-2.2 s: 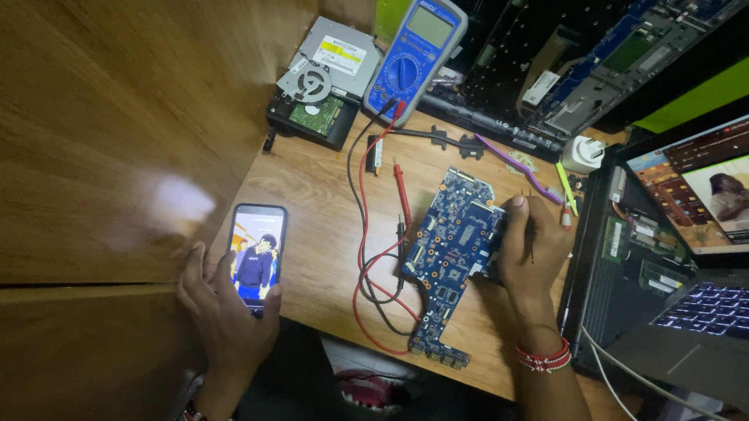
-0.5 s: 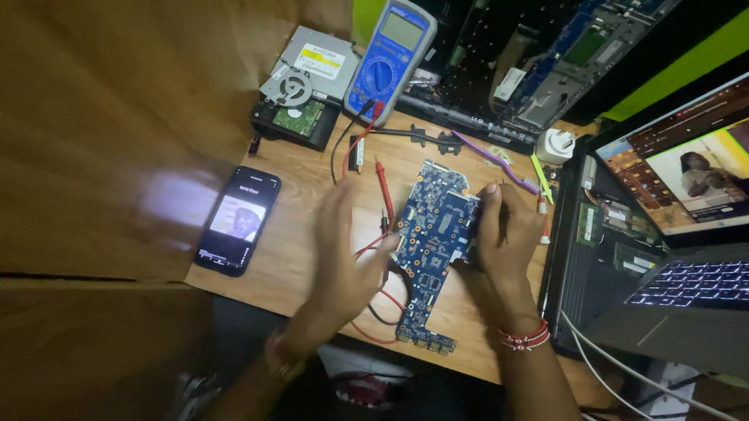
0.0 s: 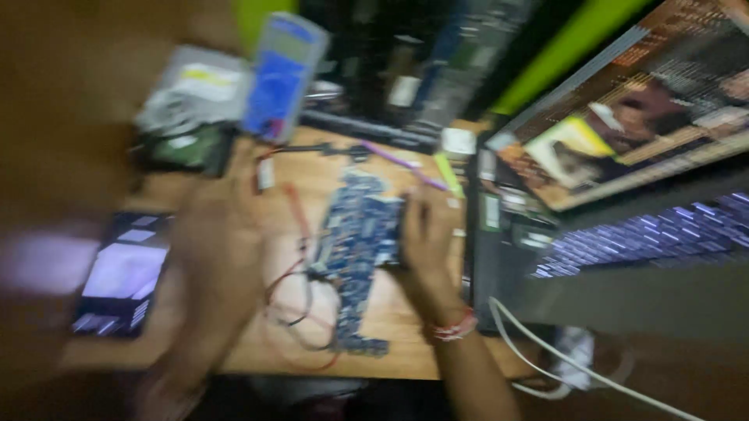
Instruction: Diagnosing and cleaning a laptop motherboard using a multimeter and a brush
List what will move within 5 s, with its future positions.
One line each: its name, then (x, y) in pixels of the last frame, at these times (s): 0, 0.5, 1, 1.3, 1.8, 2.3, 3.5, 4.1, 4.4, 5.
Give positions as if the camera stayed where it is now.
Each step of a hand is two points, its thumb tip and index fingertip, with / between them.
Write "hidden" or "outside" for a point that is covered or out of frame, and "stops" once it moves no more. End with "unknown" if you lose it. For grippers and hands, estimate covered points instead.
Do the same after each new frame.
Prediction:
blue laptop motherboard: (360, 237) (362, 231) (366, 241) (356, 245) (329, 216) (347, 227) stops
black tweezers: (411, 215) (413, 212) (422, 221) (427, 226) (418, 245) (393, 257) (372, 252) stops
right hand: (413, 189)/(401, 201) (414, 186)/(402, 205) (414, 194)/(405, 203) (402, 191)/(389, 201) (397, 214)/(413, 174) (351, 230)/(371, 225) (333, 237)/(340, 227) (329, 239)/(333, 230) (328, 238)/(335, 229) (336, 236)/(340, 228)

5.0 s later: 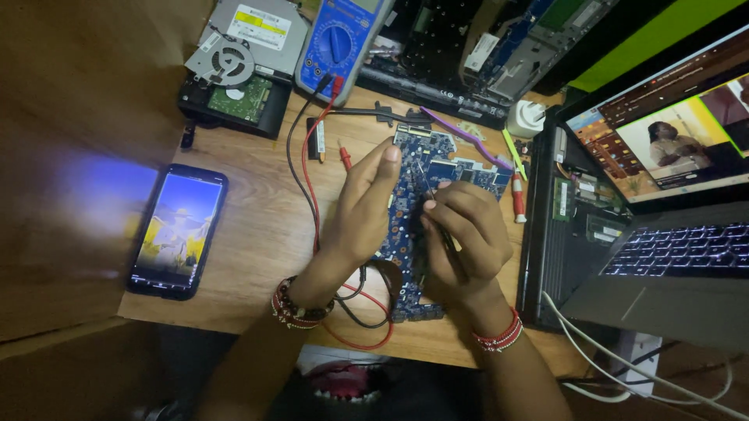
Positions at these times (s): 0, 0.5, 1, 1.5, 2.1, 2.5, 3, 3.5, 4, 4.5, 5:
blue laptop motherboard: (419, 208) (420, 208) (400, 181) (387, 170) (424, 188) (428, 185) (415, 181) (413, 176) (418, 182) (420, 186) (416, 190)
black tweezers: (445, 234) (447, 236) (541, 205) (443, 196) (438, 217) stops
purple toothbrush: (466, 136) (466, 136) (466, 136) (466, 136) (481, 131) (491, 128) (521, 163) (456, 153) (450, 159) (432, 174) (432, 174)
left hand: (387, 152)/(415, 138) (383, 147)/(408, 137) (340, 140)/(356, 126) (300, 112)/(340, 88) (362, 119)/(404, 106) (365, 119)/(406, 99) (367, 123)/(353, 112) (365, 123)/(372, 124) (373, 128)/(398, 134) (369, 129)/(418, 139) (356, 143)/(396, 147)
right hand: (418, 214)/(422, 206) (423, 214)/(426, 206) (544, 186)/(540, 186) (442, 200)/(434, 193) (467, 159)/(473, 147) (493, 150)/(494, 139) (495, 168)/(546, 114) (454, 177)/(461, 169) (453, 173)/(459, 171) (440, 181)/(446, 177) (447, 181)/(450, 180)

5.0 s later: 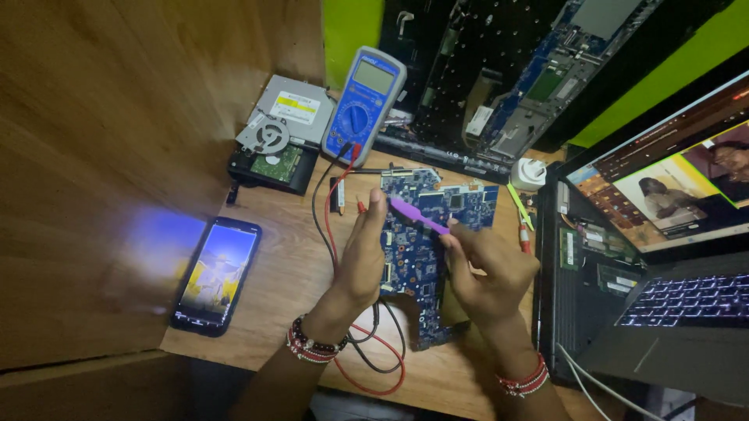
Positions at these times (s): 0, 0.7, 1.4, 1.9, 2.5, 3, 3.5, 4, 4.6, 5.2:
blue laptop motherboard: (423, 239) (420, 234) (422, 237) (420, 233) stops
black tweezers: (448, 262) (448, 262) (448, 262) (448, 262) (448, 262) (448, 262) (448, 262) (448, 262) (448, 262) (446, 246)
purple toothbrush: (433, 225) (447, 222) (431, 230) (426, 237) (439, 222) (455, 209) (532, 181) (490, 211) (479, 214) (480, 202)
left hand: (369, 199)/(405, 202) (377, 200)/(396, 204) (368, 197)/(387, 200) (372, 191)/(386, 191) (363, 189)/(376, 181) (354, 187)/(373, 173) (357, 188)/(387, 172) stops
right hand: (446, 231)/(448, 230) (449, 230)/(451, 232) (443, 233)/(450, 236) (438, 238)/(445, 241) (449, 223)/(455, 227) (461, 212)/(468, 221) (533, 205)/(532, 190) (484, 215)/(483, 207) (476, 227)/(484, 218) (448, 238)/(452, 223)

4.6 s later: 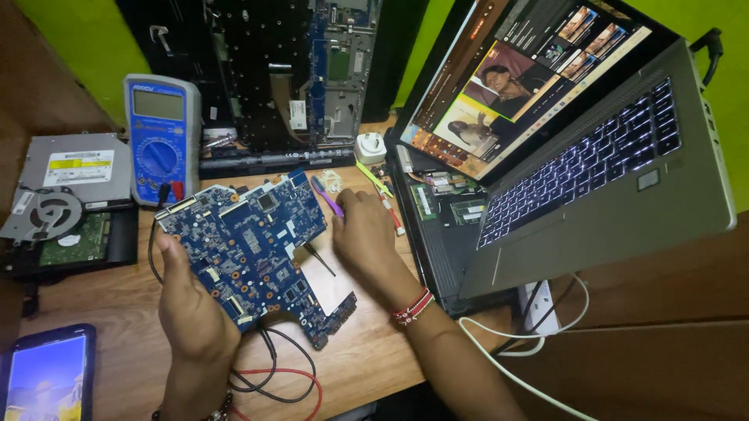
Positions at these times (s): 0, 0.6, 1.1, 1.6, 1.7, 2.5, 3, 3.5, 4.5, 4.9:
blue laptop motherboard: (253, 251) (255, 253) (253, 253) (252, 253) (252, 253) (284, 220) (275, 212) (270, 207) stops
black tweezers: (320, 258) (313, 247) (314, 246) (330, 219) (337, 209) (350, 202) (360, 197) (360, 180) (317, 259) (306, 258)
left hand: (161, 239)/(199, 202) (162, 239)/(203, 206) (162, 239)/(201, 204) (159, 238)/(198, 204) (157, 239)/(195, 205) (232, 176)/(258, 187) (198, 161)/(281, 145) (215, 146)/(264, 146) (203, 147)/(274, 148) (209, 148)/(277, 148)
right hand: (338, 216)/(342, 204) (310, 240)/(308, 224) (319, 245)/(310, 240) (327, 217)/(319, 209) (330, 208)/(324, 203) (323, 193)/(324, 196) (319, 190)/(326, 179) (354, 188)/(359, 150) (289, 240)/(287, 217) (276, 244)/(281, 236)

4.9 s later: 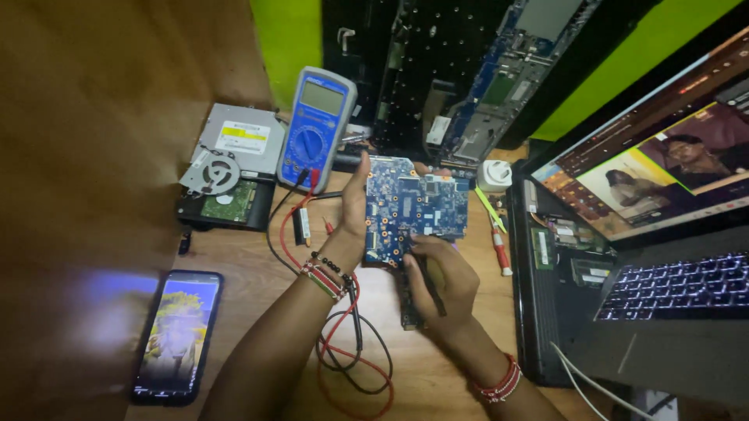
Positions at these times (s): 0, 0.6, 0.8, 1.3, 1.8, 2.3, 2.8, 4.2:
black tweezers: (427, 278) (436, 275) (446, 274) (438, 276) (432, 277) stops
left hand: (366, 150)/(429, 164) (370, 152)/(436, 162) (368, 151)/(436, 160) (379, 152)/(415, 148) (366, 148)/(434, 158) stops
right hand: (404, 257)/(410, 251) (416, 252)/(414, 244) (425, 246)/(421, 231) (430, 248)/(435, 219) (407, 257)/(408, 253) (406, 260)/(406, 261) stops

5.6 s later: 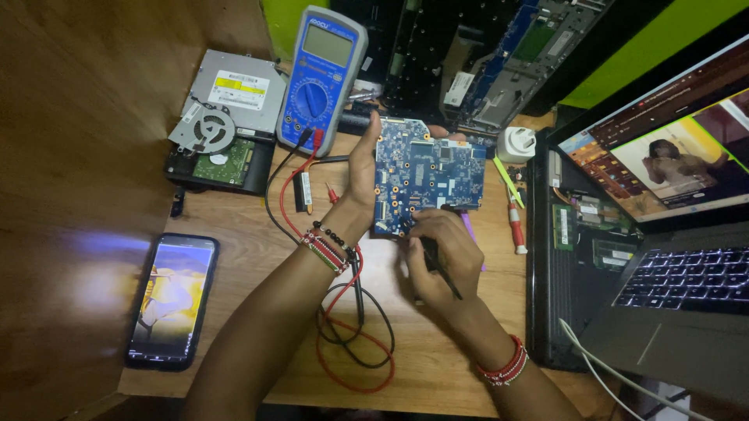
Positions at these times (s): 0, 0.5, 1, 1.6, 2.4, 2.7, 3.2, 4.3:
blue laptop motherboard: (419, 182) (419, 182) (418, 183) (418, 182) (418, 182) (420, 182) (420, 181) (433, 190)
black tweezers: (437, 262) (438, 261) (436, 261) (435, 261) (435, 261) (437, 263) (432, 269) (521, 234)
left hand: (376, 111)/(448, 128) (376, 111)/(449, 128) (375, 111)/(449, 128) (373, 113)/(447, 129) (374, 113)/(447, 130) (376, 112)/(448, 129) (389, 115)/(432, 119) (395, 113)/(460, 127)
right hand: (412, 236)/(410, 238) (413, 234)/(411, 238) (413, 236)/(411, 235) (413, 237)/(411, 234) (413, 235)/(411, 234) (413, 236)/(411, 234) (403, 244)/(405, 235) (512, 203)/(522, 188)

